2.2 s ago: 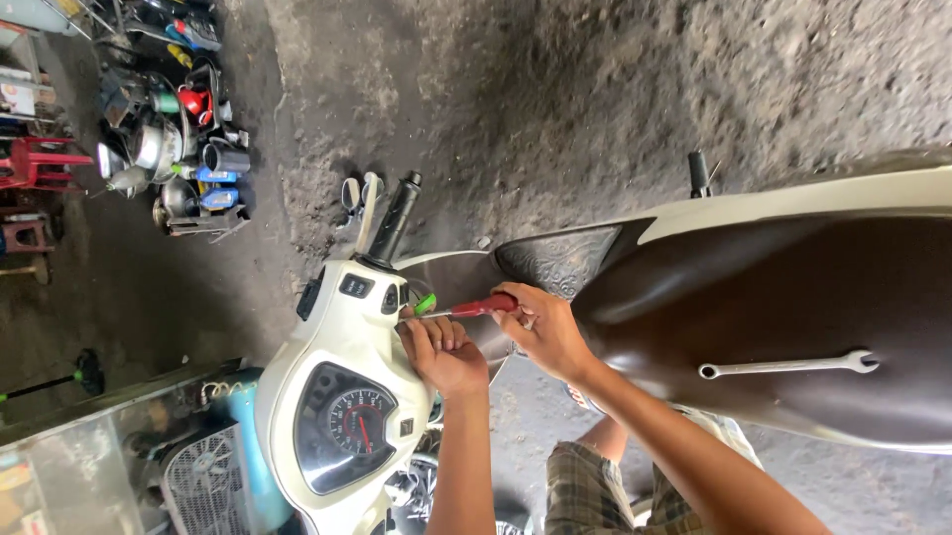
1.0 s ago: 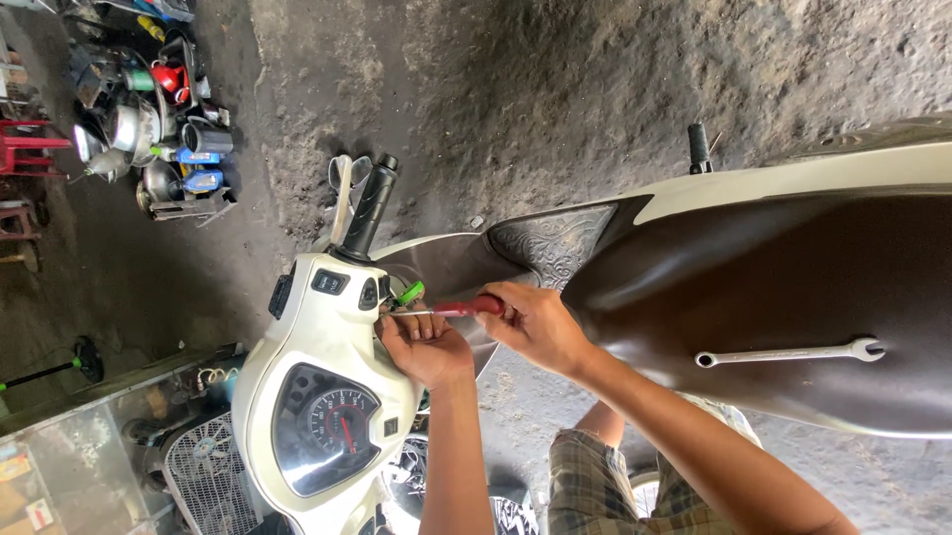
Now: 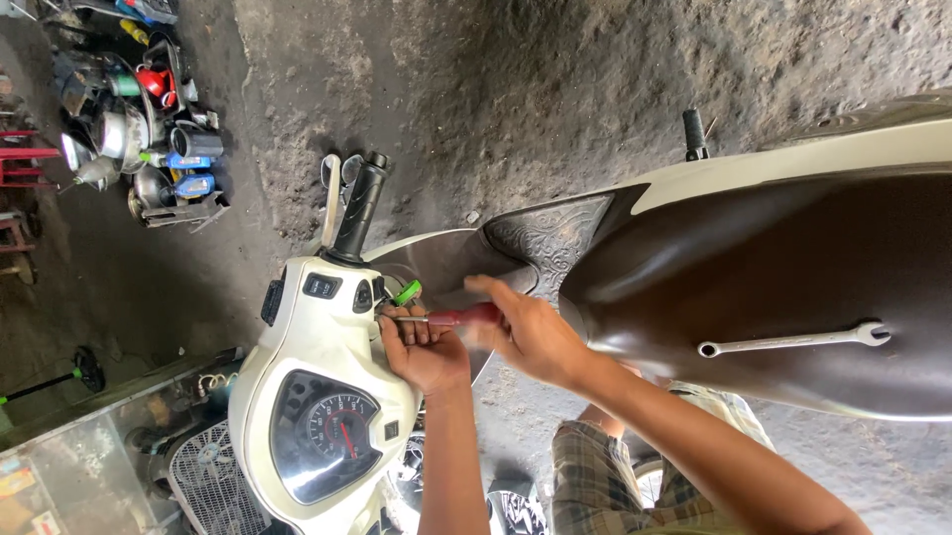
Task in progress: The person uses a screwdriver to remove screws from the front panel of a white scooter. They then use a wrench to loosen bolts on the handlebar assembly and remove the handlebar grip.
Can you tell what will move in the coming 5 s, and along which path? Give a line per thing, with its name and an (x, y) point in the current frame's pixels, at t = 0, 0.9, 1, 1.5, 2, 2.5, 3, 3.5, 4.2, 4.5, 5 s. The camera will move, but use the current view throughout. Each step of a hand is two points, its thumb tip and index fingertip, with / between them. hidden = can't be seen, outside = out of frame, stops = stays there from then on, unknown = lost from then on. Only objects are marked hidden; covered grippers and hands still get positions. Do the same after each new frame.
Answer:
red-handled screwdriver: (446, 318) (437, 345) (437, 343) (437, 331) (430, 314) (417, 324) (437, 320) (413, 326) (420, 323) (422, 320) (410, 335)
left hand: (383, 318)/(393, 318) (375, 327)/(398, 338) (378, 327)/(398, 338) (397, 311)/(406, 312) (395, 303)/(405, 302) (386, 313)/(393, 296) (405, 301)/(419, 288) (442, 367)/(441, 350) (279, 266)/(296, 290) stops
right hand: (474, 327)/(478, 295) (468, 355)/(464, 345) (471, 358)/(467, 321) (465, 335)/(473, 343) (459, 320)/(465, 299) (437, 331)/(455, 320) (442, 324)/(454, 316) (426, 334)/(436, 318) (432, 332)/(453, 326) (430, 330)/(450, 322) (407, 347)/(431, 332)

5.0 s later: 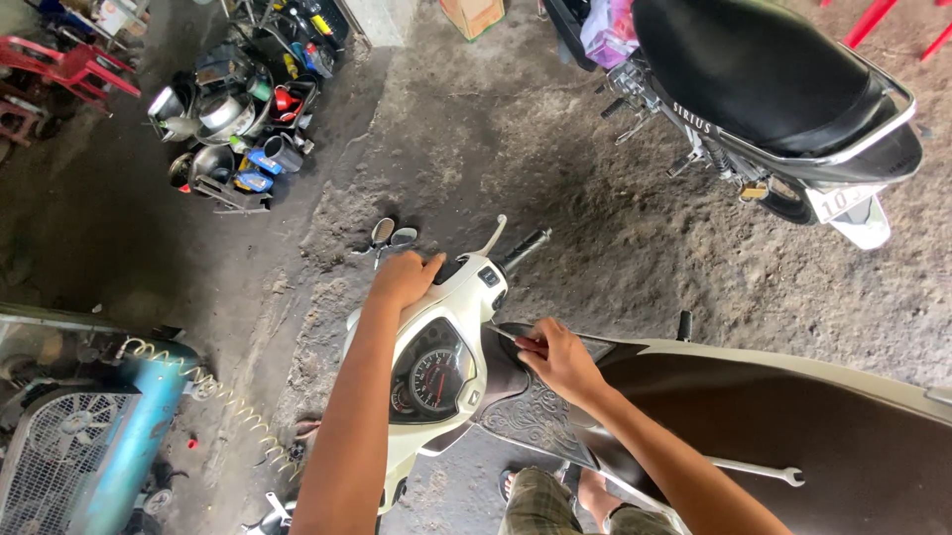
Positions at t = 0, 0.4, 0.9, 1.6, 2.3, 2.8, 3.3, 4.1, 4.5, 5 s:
red-handled screwdriver: (521, 340) (519, 340) (517, 342) (518, 348) (510, 347) (507, 351) (508, 356) (570, 436) outside outside
left hand: (441, 256)/(419, 275) (441, 257)/(421, 277) (441, 260)/(424, 280) (440, 262)/(427, 279) (441, 264)/(426, 282) (438, 262)/(426, 279) (438, 265)/(425, 277) (490, 485)/(502, 461) (405, 499)/(428, 490) outside
right hand: (518, 347)/(533, 346) (520, 350)/(534, 341) (521, 348)/(531, 345) (515, 353)/(520, 351) (514, 358)/(517, 350) (507, 355)/(507, 346) (504, 361)/(506, 355) (577, 457)/(574, 441) outside outside

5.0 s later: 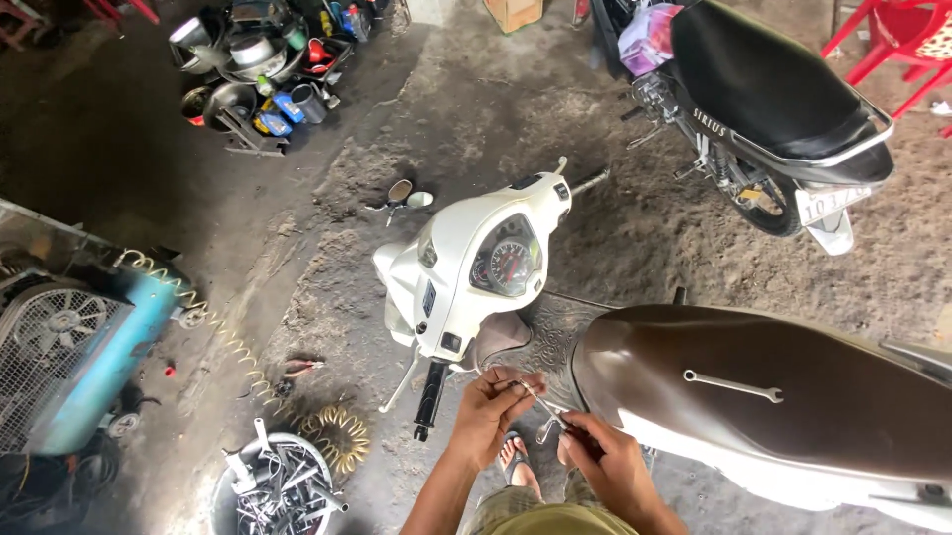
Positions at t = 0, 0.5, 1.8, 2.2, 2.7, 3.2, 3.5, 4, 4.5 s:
red-handled screwdriver: (564, 424) (538, 439) (540, 433) (532, 420) (527, 397) (518, 370) (510, 360) (506, 359) (508, 369)
left hand: (520, 385)/(525, 377) (480, 394)/(492, 383) (493, 380)/(498, 382) (489, 374)/(495, 371) (477, 361)/(483, 357) (449, 342)/(456, 337) (448, 339)/(455, 330) (446, 343)/(455, 332) (447, 357)/(456, 351)
right hand: (567, 440)/(565, 420) (542, 458)/(540, 435) (543, 449)/(538, 422) (534, 430)/(526, 413) (528, 408)/(519, 395) (520, 383)/(524, 370) (512, 378)/(515, 364) (508, 378)/(512, 371) (512, 395)/(516, 375)

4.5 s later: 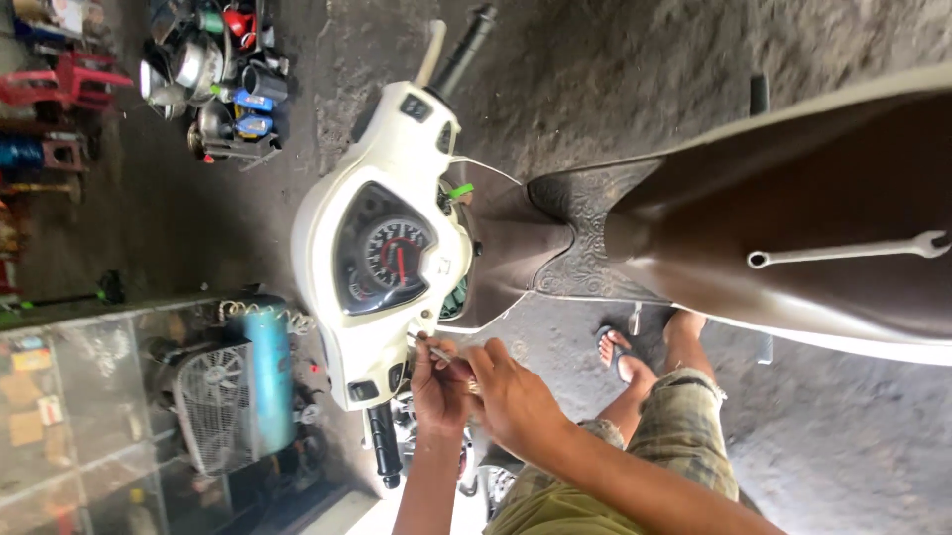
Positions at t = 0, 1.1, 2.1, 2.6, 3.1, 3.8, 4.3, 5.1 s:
red-handled screwdriver: (451, 360) (430, 412) (434, 443) (454, 417) (465, 416) (469, 414) (467, 413) (490, 405)
left hand: (418, 346)/(425, 334) (419, 385)/(430, 381) (414, 380)/(410, 374) (411, 381)/(406, 375) (412, 376)/(406, 370) (411, 383)/(400, 370) (414, 371)/(413, 355) (417, 366)/(420, 351)
right hand: (466, 391)/(465, 361) (438, 420)/(440, 398) (443, 464)/(455, 436) (474, 425)/(484, 429) (482, 432)/(491, 423) (487, 438)/(492, 413) (483, 443)/(494, 417) (508, 430)/(516, 404)

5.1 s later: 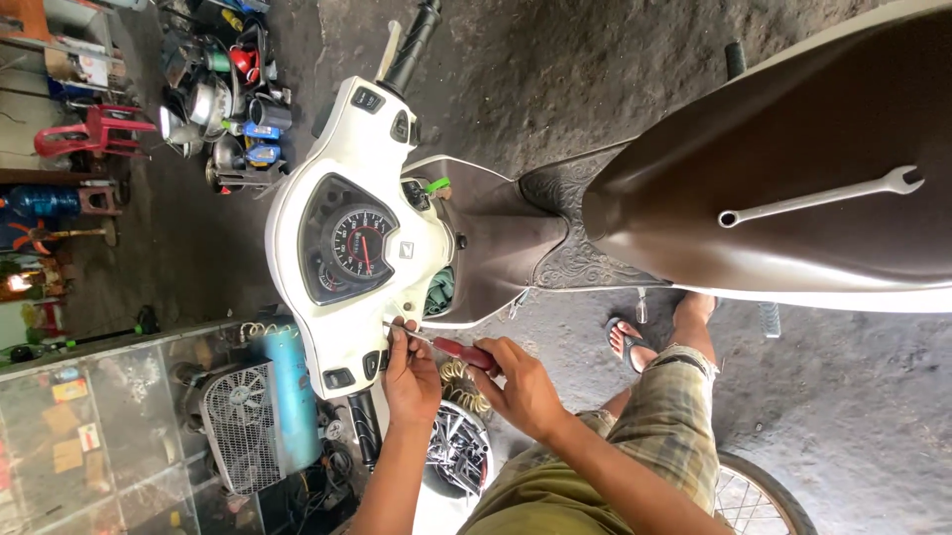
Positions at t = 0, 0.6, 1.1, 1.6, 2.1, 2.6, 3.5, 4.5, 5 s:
red-handled screwdriver: (454, 349) (449, 354) (452, 354) (449, 353) (436, 358) (385, 401) (426, 396) (430, 368) (408, 389)
left hand: (396, 332)/(399, 320) (392, 341)/(393, 325) (394, 340)/(388, 324) (393, 342)/(391, 328) (395, 346)/(401, 336) (389, 358)/(391, 354) (382, 372)/(390, 361) (365, 476)/(368, 484) (381, 471)/(376, 474)
right hand: (473, 370)/(476, 345) (470, 378)/(468, 349) (470, 378)/(471, 348) (461, 380)/(468, 353) (452, 376)/(463, 360) (394, 414)/(406, 393) (431, 408)/(425, 385) (433, 382)/(446, 369) (410, 398)/(412, 383)

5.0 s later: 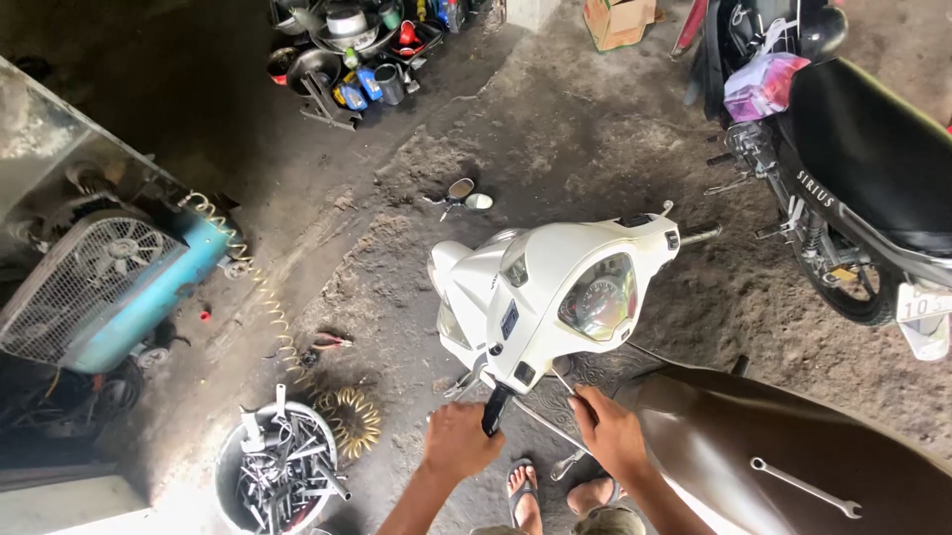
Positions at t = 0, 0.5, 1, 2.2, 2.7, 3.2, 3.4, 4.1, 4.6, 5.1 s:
red-handled screwdriver: (574, 394) (571, 397) (600, 498) outside outside outside (561, 522) (531, 494) (531, 483) (530, 481)
left hand: (495, 432)/(479, 430) (486, 422)/(470, 435) (496, 510)/(506, 491) outside outside (554, 480)/(559, 478) (539, 452)/(543, 450) (522, 426)/(527, 428) (519, 416)/(523, 418) (525, 411)/(531, 414)
right hand: (574, 401)/(579, 392) (568, 404)/(574, 396) (600, 514)/(599, 505) outside outside outside outside/(567, 528) (528, 506)/(530, 499) (525, 499)/(526, 492) (531, 493)/(519, 485)

